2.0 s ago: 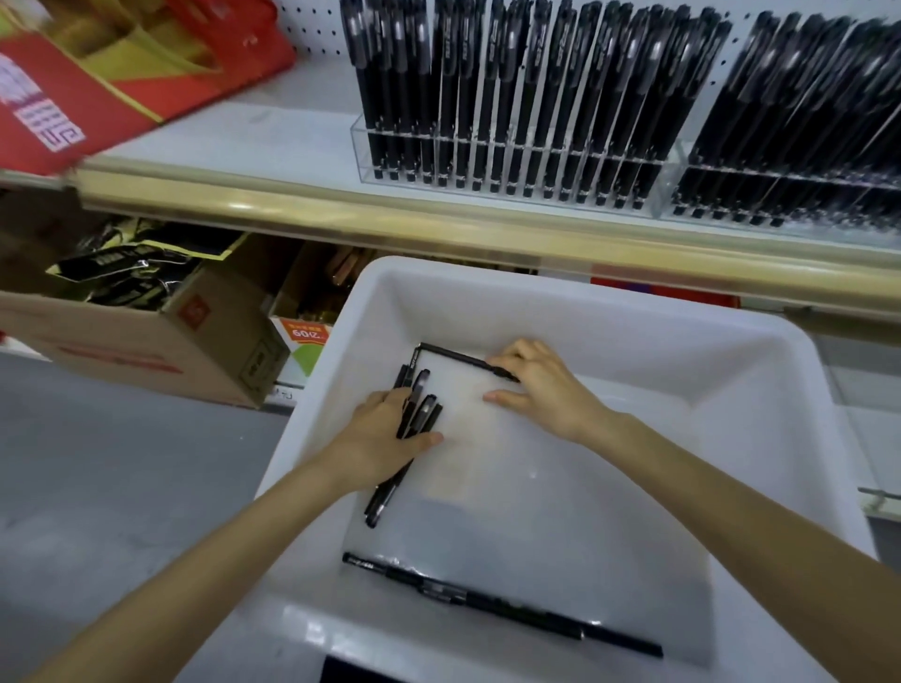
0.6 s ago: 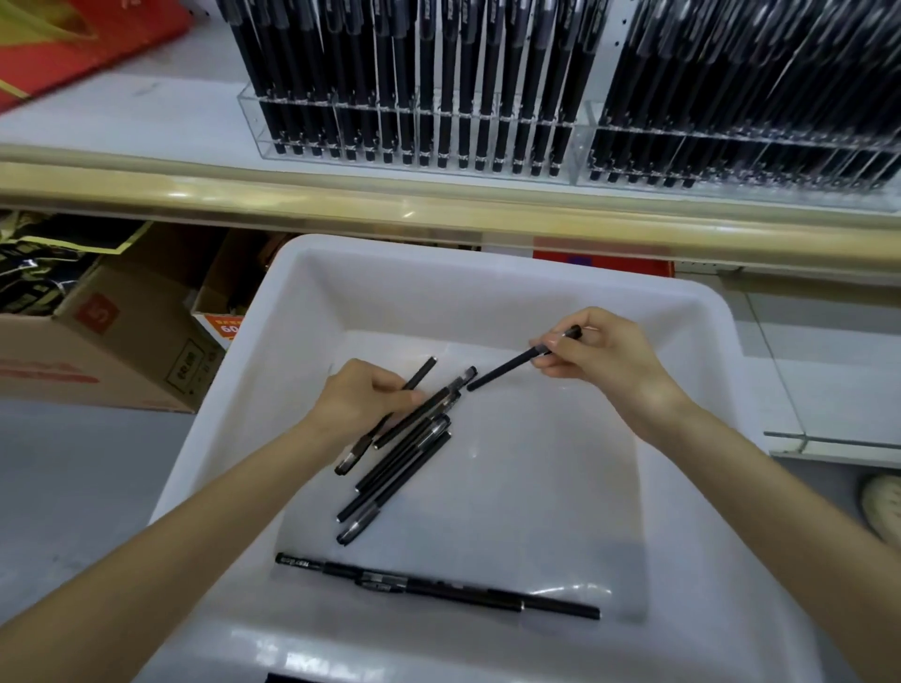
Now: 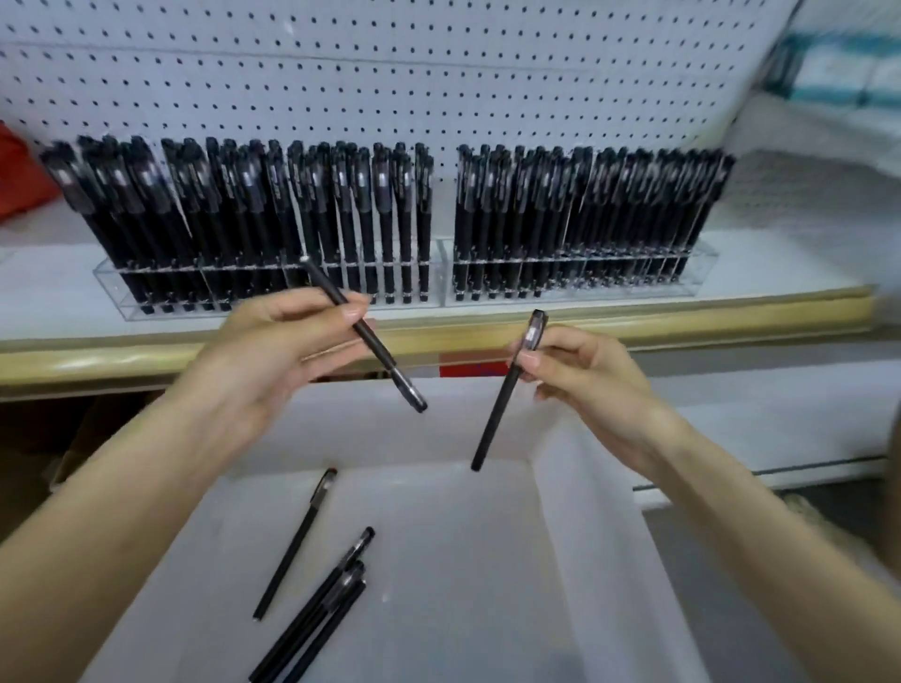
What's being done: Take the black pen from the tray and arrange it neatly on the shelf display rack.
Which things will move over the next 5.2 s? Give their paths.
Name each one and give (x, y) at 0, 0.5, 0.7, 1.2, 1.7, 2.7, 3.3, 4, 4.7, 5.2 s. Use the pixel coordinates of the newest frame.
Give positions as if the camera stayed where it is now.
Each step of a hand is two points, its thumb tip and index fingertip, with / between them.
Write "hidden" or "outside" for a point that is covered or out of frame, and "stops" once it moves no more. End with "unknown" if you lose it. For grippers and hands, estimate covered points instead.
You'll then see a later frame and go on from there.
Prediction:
black capped pen: (508, 390) (658, 193) (641, 167) (587, 208) (577, 218) hidden hidden hidden hidden hidden
black capped pen: (365, 334) (472, 242) (483, 237) (477, 243) (486, 239) (581, 241) (642, 183) (593, 217) (603, 224) hidden
left hand: (361, 311)/(369, 302) (454, 239)/(443, 232) (471, 251)/(457, 253) (447, 265)/(454, 256) (454, 268)/(466, 256) (551, 282)/(556, 275) (513, 300)/(494, 282) (514, 291)/(494, 281) (471, 384)/(454, 367) (329, 601)/(314, 555)
right hand: (522, 360)/(511, 353) (668, 161)/(716, 99) (636, 146)/(689, 86) (580, 197)/(607, 137) (569, 214)/(588, 144) (598, 207)/(630, 151) (644, 159)/(698, 113) (590, 207)/(608, 157) (587, 240)/(600, 170) (435, 547)/(446, 504)

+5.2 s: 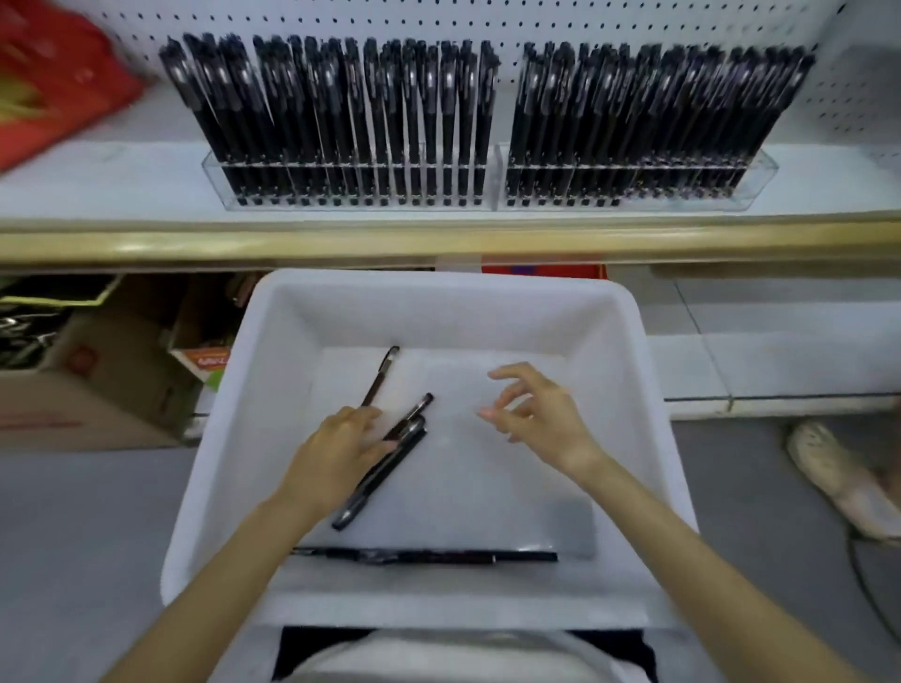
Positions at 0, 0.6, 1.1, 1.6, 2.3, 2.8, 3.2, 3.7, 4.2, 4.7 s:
black capped pen: (374, 387) (400, 425) (407, 436) (406, 436) (579, 217) (599, 169) (604, 174) (599, 158) (642, 153) (667, 153)
black capped pen: (496, 556) (496, 556) (500, 562) (501, 541) (657, 235) (726, 83) (687, 112) (664, 124) hidden hidden
left hand: (392, 442)/(378, 412) (404, 493)/(391, 471) (406, 512)/(390, 490) (402, 461)/(393, 457) (580, 248)/(580, 245) (599, 197)/(606, 192) (603, 195)/(611, 194) (601, 184)/(608, 177) (643, 180)/(646, 174) (667, 189)/(661, 180)
right hand: (477, 408)/(488, 378) (445, 548)/(458, 547) (449, 561)/(458, 558) (463, 545)/(460, 534) (664, 207)/(686, 139) (733, 55)/outside (691, 92)/(721, 29) (671, 119)/(689, 51) (700, 81)/(705, 37) (693, 104)/(718, 33)

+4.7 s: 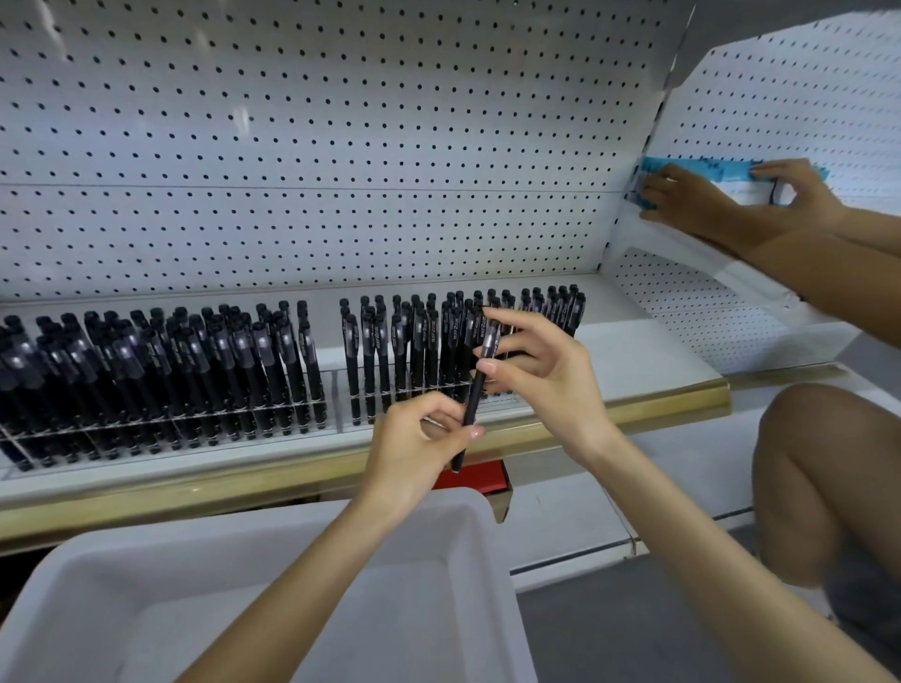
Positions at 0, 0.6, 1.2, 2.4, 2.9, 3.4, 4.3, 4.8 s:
black capped pen: (474, 394) (515, 338) (496, 352) hidden hidden hidden hidden hidden
black capped pen: outside outside outside outside outside outside (216, 641) (390, 493)
black capped pen: outside outside outside outside outside outside outside (457, 517)
left hand: (482, 424)/(473, 420) (450, 438)/(429, 399) (447, 430)/(428, 405) (288, 615)/(282, 566) outside outside outside (379, 537)/(401, 515)
right hand: (480, 363)/(487, 308) (515, 313)/(535, 274) (496, 345)/(497, 302) (421, 527)/(422, 482) outside outside (323, 664)/(330, 657) (471, 499)/(462, 473)

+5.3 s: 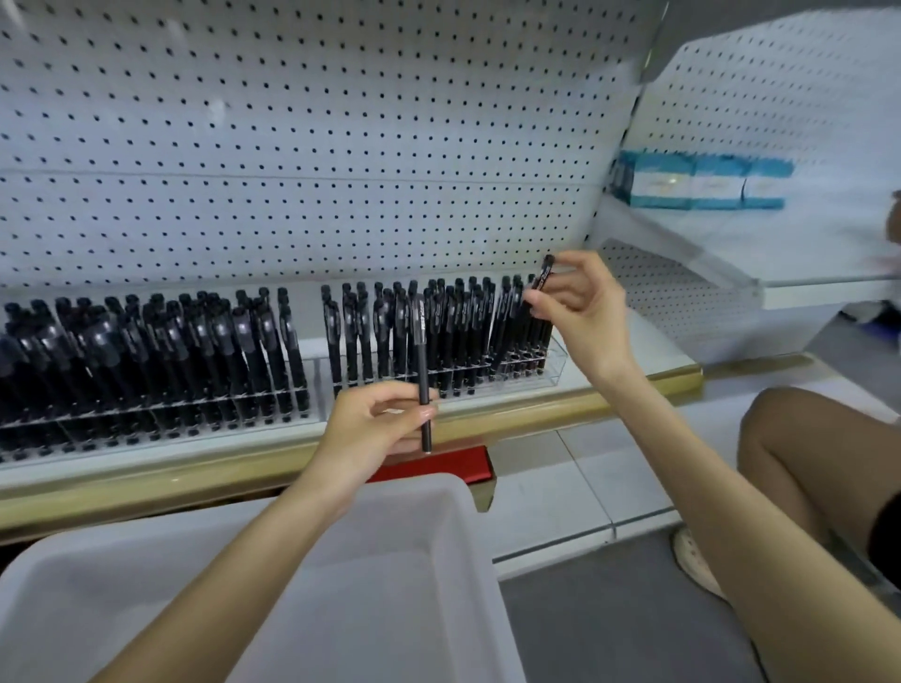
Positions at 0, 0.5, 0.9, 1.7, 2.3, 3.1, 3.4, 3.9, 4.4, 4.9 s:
black capped pen: (422, 375) (437, 373) (438, 374) (462, 369) (478, 366) (525, 315) (512, 329) (503, 335) (505, 334) hidden
black capped pen: (525, 313) (514, 310) (492, 337) hidden hidden hidden hidden hidden hidden hidden
left hand: (433, 407)/(439, 392) (446, 402)/(454, 386) (450, 401)/(455, 387) (467, 395)/(472, 381) (483, 399)/(488, 385) (434, 415)/(420, 385) (434, 418)/(420, 393) (435, 419)/(421, 399) (422, 440)/(412, 403) (330, 586)/(326, 535)
right hand: (525, 292)/(547, 260) (511, 288)/(533, 250) (485, 334)/(494, 290) (479, 331)/(485, 291) (475, 332)/(485, 287) (524, 292)/(552, 262) (504, 323)/(521, 285) (499, 330)/(512, 290) (503, 334)/(513, 285) (456, 456)/(464, 404)

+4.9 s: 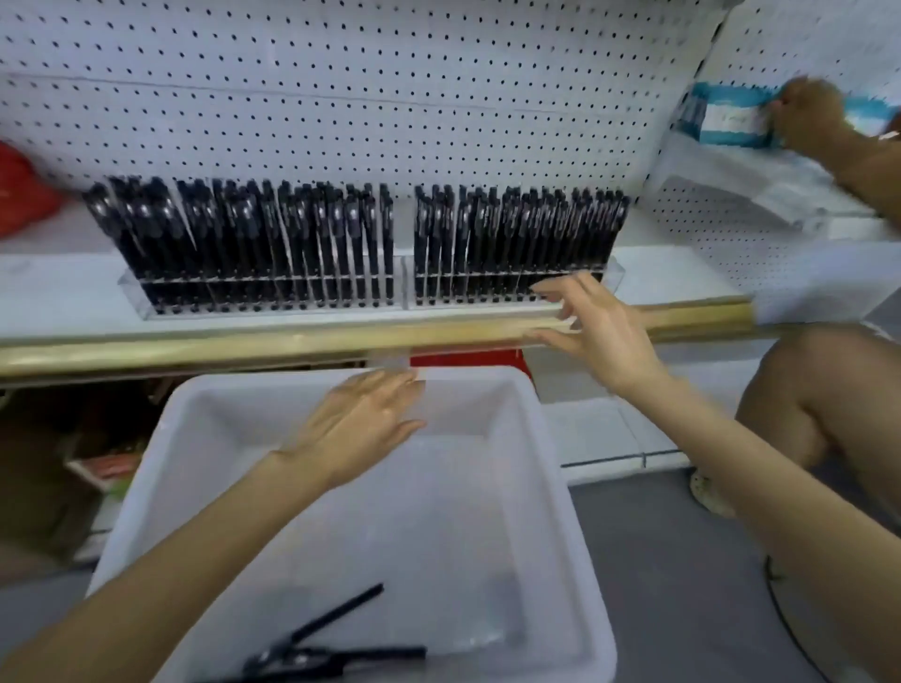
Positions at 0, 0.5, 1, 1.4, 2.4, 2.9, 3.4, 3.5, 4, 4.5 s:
black capped pen: (314, 627) (314, 627) (312, 650) (308, 670) outside (308, 540) (436, 347) (464, 323) (520, 296) (527, 302)
black capped pen: (352, 655) (352, 655) (352, 655) (352, 655) (369, 677) (390, 556) (516, 346) (536, 323) (589, 287) (585, 289)
left hand: (418, 427)/(411, 395) (320, 603)/(315, 575) (309, 660)/(302, 654) (306, 667)/(296, 669) outside (291, 534)/(299, 541) (425, 343)/(419, 334) (459, 321)/(455, 310) (515, 268)/(520, 260) (525, 276)/(534, 267)
right hand: (528, 331)/(537, 290) (407, 563)/(407, 520) (356, 655)/(370, 636) (352, 668)/(371, 669) (368, 677)/(372, 673) (408, 556)/(400, 564) (515, 359)/(508, 354) (530, 336)/(526, 333) (571, 297)/(611, 211) (567, 299)/(598, 214)

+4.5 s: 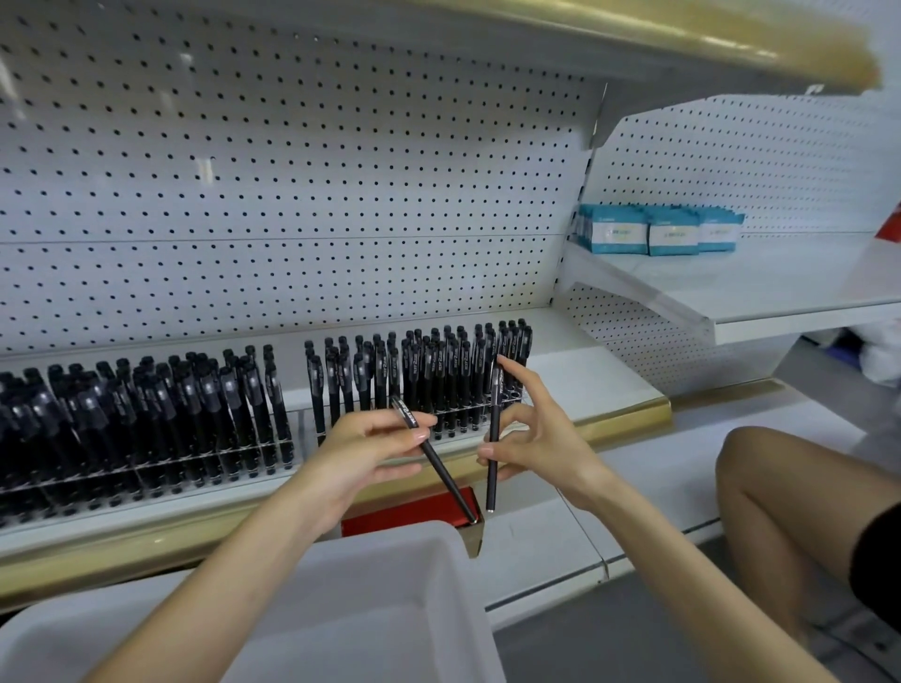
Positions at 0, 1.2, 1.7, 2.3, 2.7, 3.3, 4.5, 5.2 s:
black capped pen: (435, 459) (428, 452) (429, 453) (420, 451) (417, 453) (434, 446) (522, 356) (504, 379)
black capped pen: (494, 438) (512, 360) (502, 374) (495, 374) (492, 380) hidden hidden hidden
left hand: (426, 437)/(436, 423) (430, 428)/(437, 408) (430, 427)/(436, 410) (422, 428)/(429, 409) (417, 429)/(423, 410) (431, 417)/(431, 404) (428, 469)/(422, 428) (430, 465)/(422, 429)
right hand: (476, 452)/(496, 357) (498, 366)/(512, 357) (488, 383)/(499, 362) (484, 385)/(506, 367) (484, 396)/(501, 383) (488, 416)/(492, 412) (512, 360)/(523, 356) (497, 393)/(508, 389)

